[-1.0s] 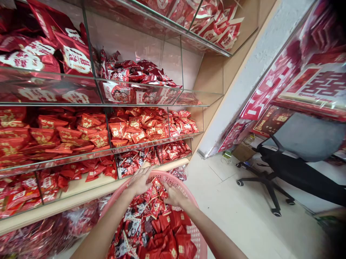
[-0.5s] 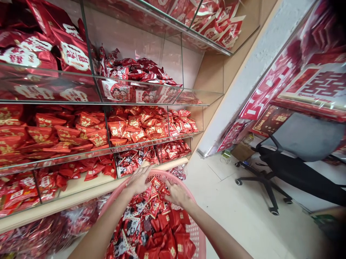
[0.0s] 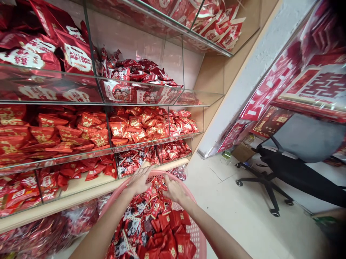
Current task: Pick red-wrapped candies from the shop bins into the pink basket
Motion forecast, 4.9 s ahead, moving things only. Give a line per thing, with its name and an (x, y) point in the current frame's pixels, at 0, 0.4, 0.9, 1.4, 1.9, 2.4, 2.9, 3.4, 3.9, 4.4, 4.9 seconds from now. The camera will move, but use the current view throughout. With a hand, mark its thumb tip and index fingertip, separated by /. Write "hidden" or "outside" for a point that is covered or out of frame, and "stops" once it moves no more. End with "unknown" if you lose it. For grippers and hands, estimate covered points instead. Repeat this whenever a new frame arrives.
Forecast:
pink plastic basket: (152, 222) (152, 222) (151, 222) (151, 224) (152, 224) (151, 224) (151, 222) (150, 211) (150, 203) (150, 201) (151, 199)
small red-wrapped candies: hidden hidden hidden hidden hidden (162, 202) (159, 205) (186, 138) (192, 127) (191, 126) hidden
right hand: (165, 191)/(165, 175) (155, 190)/(157, 180) (156, 181)/(157, 179) (173, 184)/(171, 182) (179, 200)/(175, 194) (158, 208)/(158, 197) (159, 208)/(157, 206) (186, 139)/(184, 134) (192, 129)/(194, 123) (192, 129)/(194, 123) (189, 126)/(185, 122)

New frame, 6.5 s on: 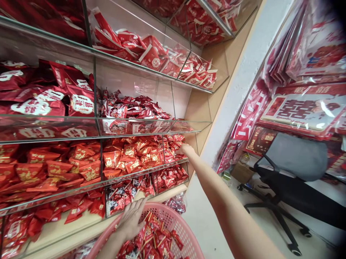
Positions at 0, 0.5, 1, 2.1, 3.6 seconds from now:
pink plastic basket: (147, 242) (147, 242) (145, 250) outside outside

